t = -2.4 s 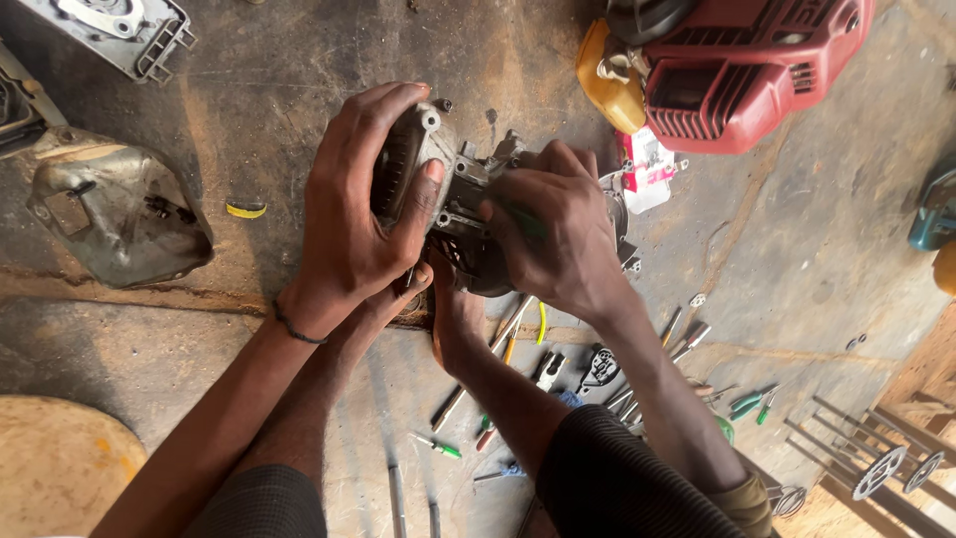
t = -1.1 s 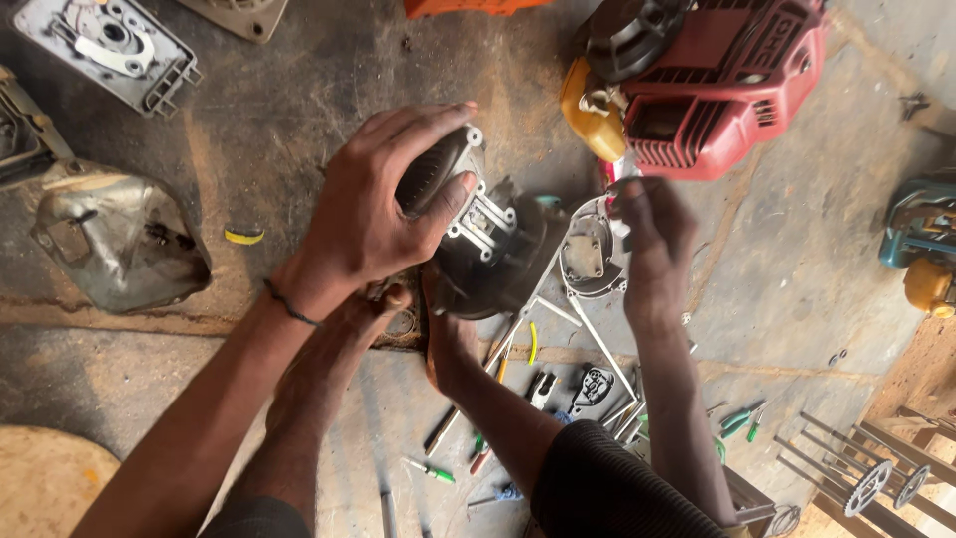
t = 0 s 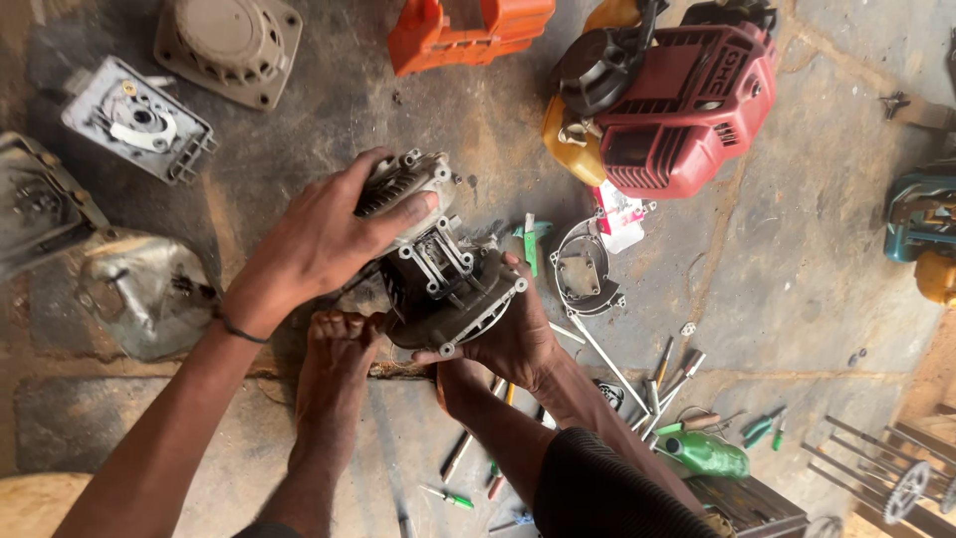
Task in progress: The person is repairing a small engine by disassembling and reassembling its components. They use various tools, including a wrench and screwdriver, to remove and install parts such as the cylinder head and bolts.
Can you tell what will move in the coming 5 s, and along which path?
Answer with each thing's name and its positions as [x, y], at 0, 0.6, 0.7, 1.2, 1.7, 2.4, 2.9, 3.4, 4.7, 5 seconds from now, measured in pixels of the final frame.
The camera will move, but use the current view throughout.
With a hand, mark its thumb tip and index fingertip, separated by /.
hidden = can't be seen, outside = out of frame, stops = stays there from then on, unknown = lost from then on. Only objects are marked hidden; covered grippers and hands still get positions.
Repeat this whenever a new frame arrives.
grey metal engine block: [436, 262] [558, 260] [546, 233] [455, 192] [394, 221] [393, 219] [397, 226] [353, 230] [432, 234] [445, 223]
dark grey rag: hidden [665, 442] [621, 393] [513, 270] [447, 248] [414, 248] [529, 172] [533, 190] hidden hidden
left hand: [431, 205]/[384, 154] [376, 151]/[470, 61] [385, 150]/[467, 76] [341, 158]/[372, 134] [346, 177]/[318, 160] [397, 192]/[338, 123] [401, 226]/[341, 120] [364, 218]/[304, 108] [424, 203]/[372, 118] [449, 197]/[404, 130]
right hand: [514, 260]/[454, 264] [612, 246]/[562, 234] [613, 246]/[567, 237] [530, 290]/[566, 195] [510, 203]/[449, 212] [463, 257]/[489, 168] [564, 176]/[565, 152] [563, 192]/[578, 158] [528, 202]/[473, 193] [521, 207]/[478, 214]

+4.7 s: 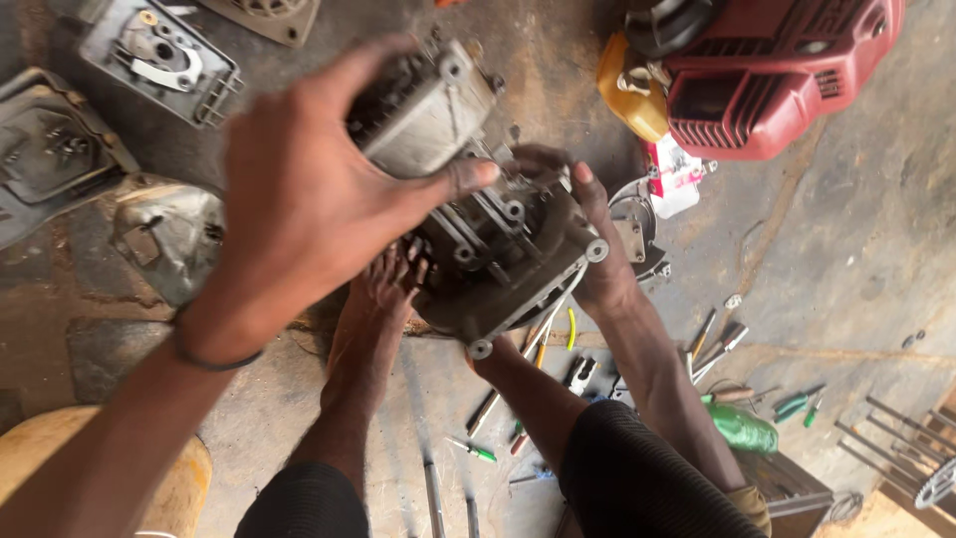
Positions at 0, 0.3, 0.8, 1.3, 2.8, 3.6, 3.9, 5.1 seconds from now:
grey metal engine block: [478, 202] [486, 186] [470, 209] [486, 210] [482, 229] [467, 224] stops
square metal plate with four bolts: hidden hidden hidden hidden [551, 225] [529, 208] [521, 213] [526, 219]
left hand: [477, 170]/[422, 63] [497, 158]/[448, 77] [500, 196]/[485, 104] [512, 201]/[509, 112] [493, 166]/[513, 114] [479, 203]/[504, 166] [484, 217]/[503, 177] [490, 237]/[489, 213]
right hand: [590, 169]/[521, 153] [571, 171]/[519, 175] [544, 233]/[504, 225] [562, 297]/[542, 236] [572, 230]/[578, 178] [552, 211]/[562, 168] [541, 214]/[553, 175] [544, 214]/[547, 174]

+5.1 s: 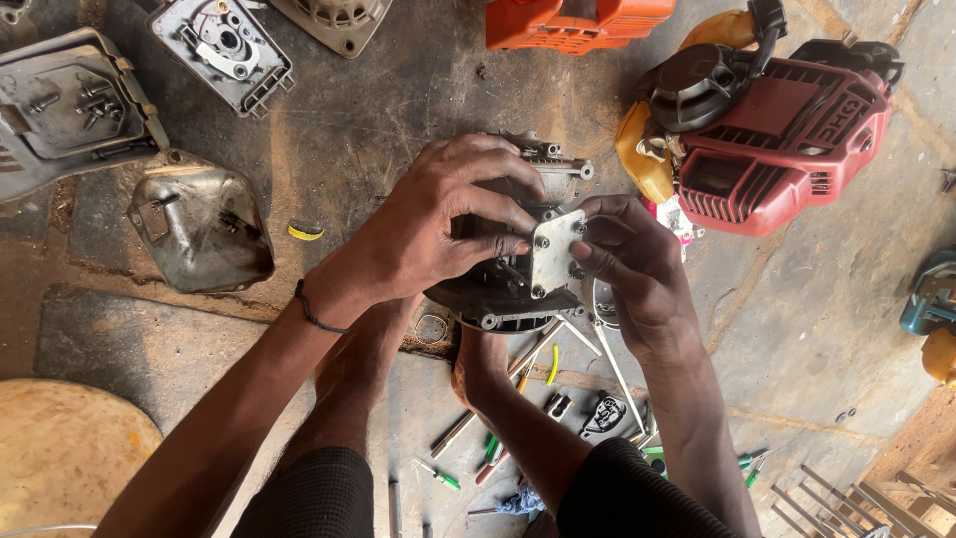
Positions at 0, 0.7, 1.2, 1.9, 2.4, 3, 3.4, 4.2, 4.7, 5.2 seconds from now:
square metal plate with four bolts: [557, 253] [554, 243] [550, 241] [550, 243] [546, 238] [537, 239] stops
left hand: [520, 264]/[523, 241] [516, 246]/[526, 221] [511, 237]/[525, 213] [518, 237]/[529, 221] [508, 231]/[520, 213] [512, 245]/[518, 201] [506, 266]/[524, 204] [510, 251]/[494, 233] [513, 252]/[500, 235] [514, 252]/[504, 236]
right hand: [576, 250]/[581, 213] [575, 246]/[585, 210] [570, 246]/[583, 212] [568, 248]/[581, 214] [572, 243]/[580, 217] [566, 231]/[567, 217] [560, 235]/[573, 204] [556, 238]/[565, 226] [561, 241]/[572, 230] [566, 231]/[575, 227]

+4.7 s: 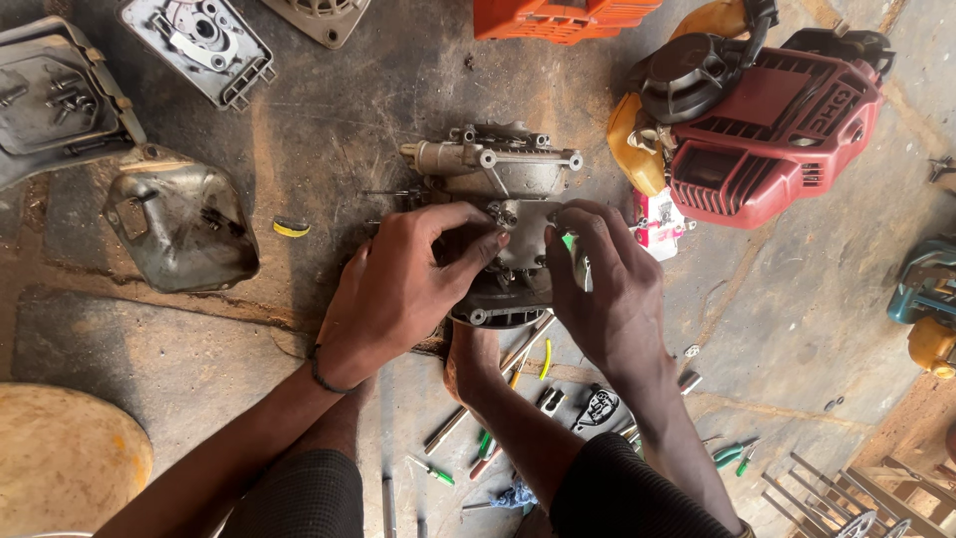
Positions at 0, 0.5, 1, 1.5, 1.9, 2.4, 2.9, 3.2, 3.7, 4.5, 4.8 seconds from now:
square metal plate with four bolts: [526, 235] [528, 234] [527, 230] [523, 230] [519, 233] [523, 231] [521, 235] [521, 232] [523, 234] [547, 242] [560, 289]
left hand: [502, 244]/[490, 227] [504, 244]/[494, 227] [500, 238]/[489, 224] [499, 237]/[487, 228] [497, 236]/[482, 234] [495, 241]/[475, 238] [498, 242]/[480, 240] [494, 236]/[484, 227] [502, 236]/[490, 230] [519, 250]/[499, 256] [556, 267]/[545, 224]
right hand: [552, 233]/[563, 222] [557, 222]/[566, 218] [561, 217]/[569, 221] [564, 215]/[561, 231] [535, 209]/[572, 245] [550, 223]/[556, 208] [540, 233]/[551, 218] [541, 228]/[556, 220] [541, 228]/[564, 201] [564, 224]/[574, 192] [565, 272]/[591, 228]

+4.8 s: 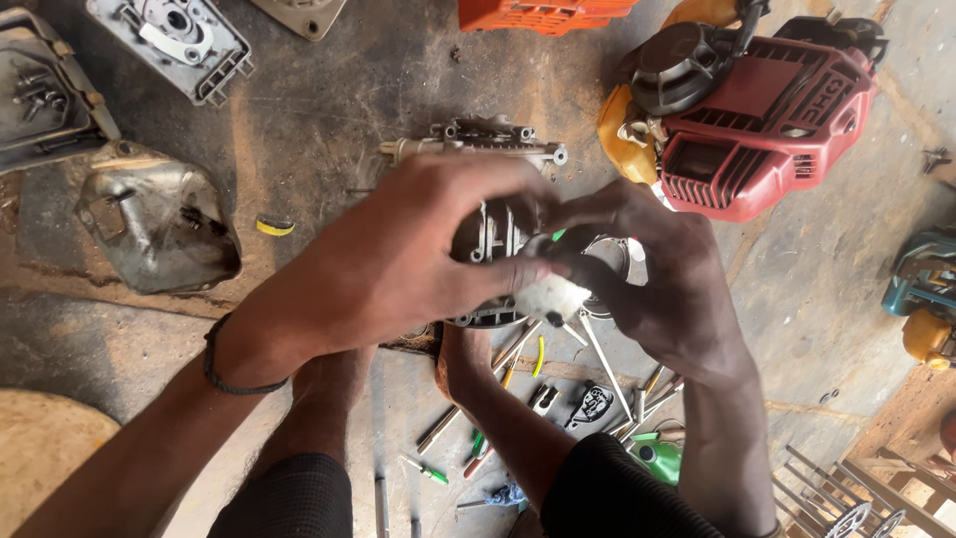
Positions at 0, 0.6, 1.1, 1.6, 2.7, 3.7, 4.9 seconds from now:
square metal plate with four bolts: [550, 287] [543, 217] [559, 242] [546, 238] [529, 237] [524, 234] [510, 229]
left hand: [544, 265]/[533, 221] [520, 260]/[513, 251] [516, 252]/[511, 238] [489, 232]/[518, 199] [471, 196]/[489, 194] [501, 283]/[516, 267] [489, 236]/[491, 206]
right hand: [555, 269]/[580, 224] [576, 231]/[599, 191] [578, 242]/[593, 201] [564, 237]/[577, 193] [549, 237]/[565, 199] [543, 235]/[556, 195] [538, 233]/[547, 196]

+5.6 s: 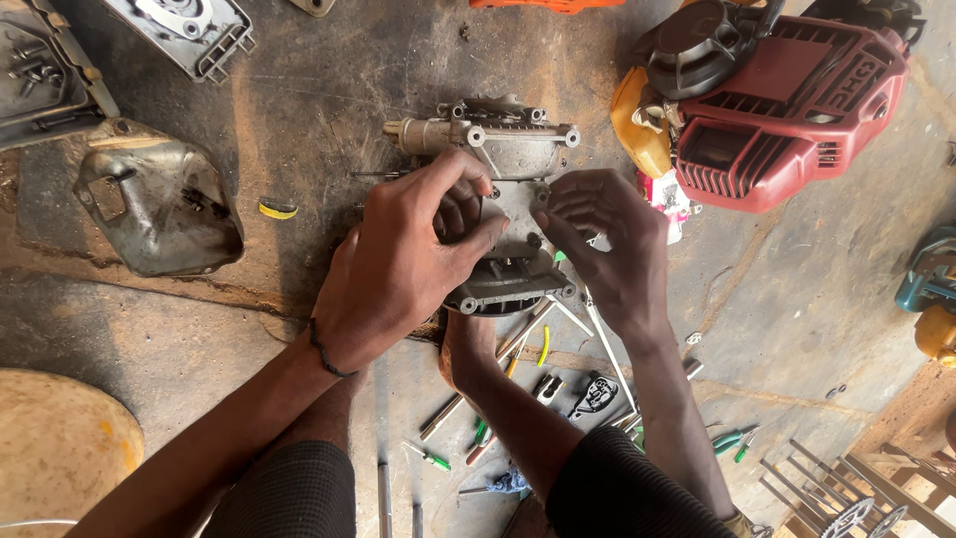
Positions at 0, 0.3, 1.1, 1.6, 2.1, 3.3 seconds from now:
left hand: [505, 225]/[485, 196] [501, 219]/[481, 190] [497, 221]/[485, 189] [493, 224]/[500, 184] [495, 225]/[498, 182] [493, 220]/[475, 193]
right hand: [538, 217]/[554, 191] [544, 215]/[548, 208] [544, 212]/[552, 181] [553, 213]/[564, 197] [567, 213]/[566, 210] [532, 188]/[549, 200]

